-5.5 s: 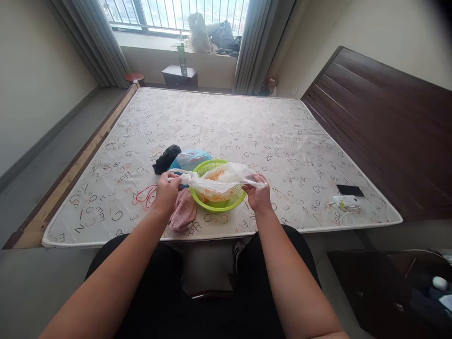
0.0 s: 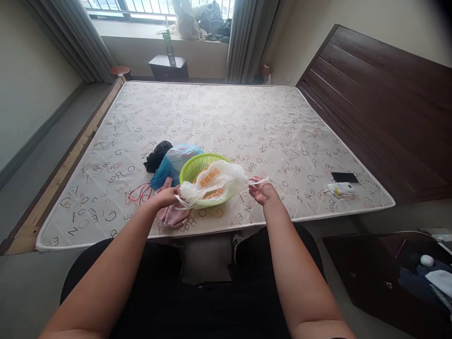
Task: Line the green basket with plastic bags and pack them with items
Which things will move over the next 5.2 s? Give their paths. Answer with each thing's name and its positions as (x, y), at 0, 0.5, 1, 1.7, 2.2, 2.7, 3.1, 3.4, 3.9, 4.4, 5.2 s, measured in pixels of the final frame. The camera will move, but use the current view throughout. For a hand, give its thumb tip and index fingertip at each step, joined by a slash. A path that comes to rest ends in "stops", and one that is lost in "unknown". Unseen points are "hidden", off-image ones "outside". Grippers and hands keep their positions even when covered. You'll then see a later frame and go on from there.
left hand: (186, 202)/(181, 200) (173, 207)/(178, 200) (193, 195)/(193, 189) (196, 202)/(199, 194) (197, 201)/(198, 196) (195, 195)/(193, 192) (193, 197)/(192, 190) (192, 197)/(192, 188) (192, 198)/(191, 189) (191, 196)/(189, 192) (186, 196)/(188, 191)
right hand: (250, 179)/(255, 177) (261, 179)/(267, 171) (271, 180)/(279, 164) (253, 188)/(258, 162) (237, 192)/(228, 190) (233, 189)/(235, 179) (239, 180)/(247, 165) (231, 191)/(233, 169) (236, 185)/(231, 184) (232, 185)/(228, 185) (233, 188)/(230, 186)

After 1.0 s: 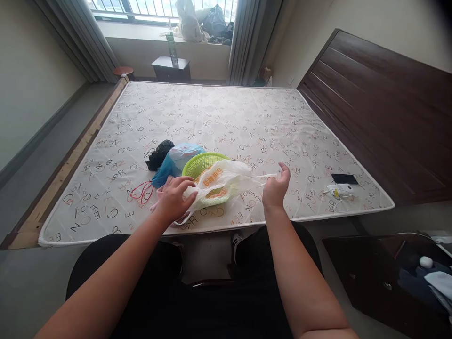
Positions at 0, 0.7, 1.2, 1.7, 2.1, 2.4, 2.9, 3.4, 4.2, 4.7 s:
white plastic bag with orange print: (219, 182) (216, 183) (214, 183) (215, 183) (215, 183) (214, 184) (212, 186) (211, 186) (210, 188) (207, 188)
left hand: (195, 192)/(195, 187) (198, 199)/(200, 192) (199, 199)/(200, 194) (197, 193)/(195, 190) (195, 195)/(194, 188) (193, 195)/(194, 187) (194, 196)/(192, 187) (192, 194)/(191, 190) (188, 194)/(190, 190) (179, 179)/(180, 180)
right hand: (271, 179)/(279, 164) (253, 187)/(259, 161) (238, 190)/(229, 188) (234, 187)/(236, 178) (240, 178)/(248, 164) (232, 189)/(234, 168) (237, 184)/(232, 182) (233, 184)/(229, 183) stops

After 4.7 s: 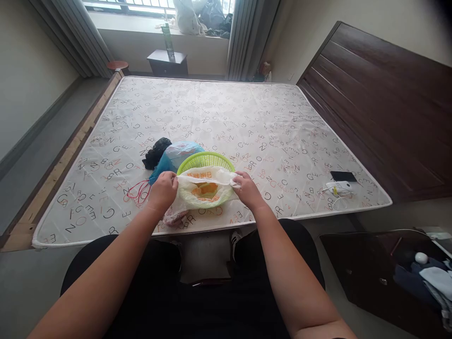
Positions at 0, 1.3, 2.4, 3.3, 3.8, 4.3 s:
white plastic bag with orange print: (205, 187) (208, 196) (213, 204) stops
green plastic basket: (206, 180) (210, 191) (214, 201) stops
left hand: (176, 178)/(177, 179) (183, 176)/(181, 177) (191, 178)/(190, 181) (194, 183)/(189, 188) (191, 191)/(190, 191) unknown
right hand: (232, 186)/(230, 185) (242, 175)/(244, 181) (235, 175)/(237, 180) (240, 174)/(243, 182) (240, 174)/(239, 179) (244, 174)/(244, 178)

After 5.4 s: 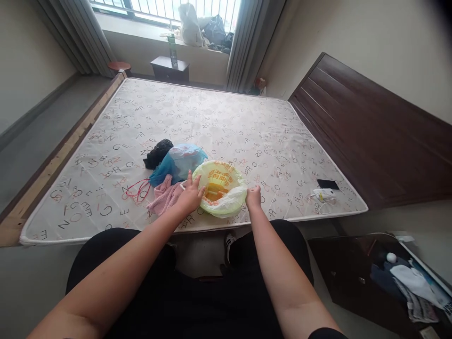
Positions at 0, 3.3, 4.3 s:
white plastic bag with orange print: (220, 189) (209, 208) (204, 207)
green plastic basket: (220, 189) (209, 210) (204, 208)
left hand: (204, 188)/(200, 176) (185, 210)/(181, 193) (166, 164)/(166, 163)
right hand: (248, 188)/(254, 184) (241, 197)/(242, 187) (231, 197)/(227, 187)

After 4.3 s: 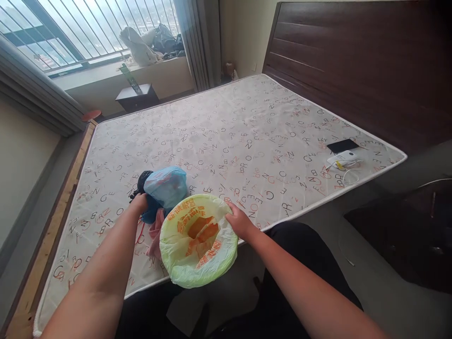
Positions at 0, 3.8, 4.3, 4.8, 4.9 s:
white plastic bag with orange print: (198, 240) (196, 239) (200, 235) (182, 256) (182, 257)
green plastic basket: (198, 242) (198, 245) (198, 243) (174, 275) (166, 231)
crumpled black bundle: (143, 185) (204, 248) (194, 253) (159, 292) (156, 301)
left hand: (152, 199)/(151, 198) (153, 245)/(150, 242) unknown
right hand: (226, 216)/(220, 203) (226, 209)/(225, 203) (225, 212)/(228, 211) (198, 231)/(200, 226) (194, 235)/(195, 229)

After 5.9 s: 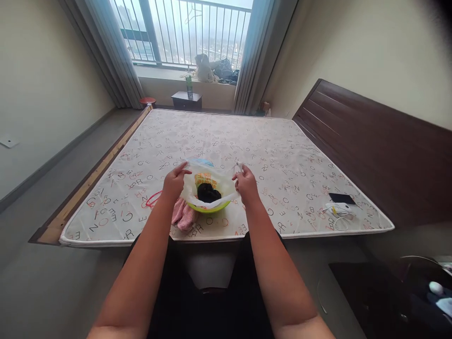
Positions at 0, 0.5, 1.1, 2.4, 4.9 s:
white plastic bag with orange print: (209, 188) (210, 184) (214, 200) stops
crumpled black bundle: (208, 193) (210, 179) hidden hidden hidden
left hand: (184, 172)/(184, 165) (154, 164)/(155, 173) (212, 182)/(216, 185) (225, 205)/(231, 205) (222, 190)/(217, 201)
right hand: (240, 170)/(238, 165) (277, 170)/(268, 177) (212, 189)/(205, 180) (232, 172)/(235, 171) (216, 188)/(212, 190)

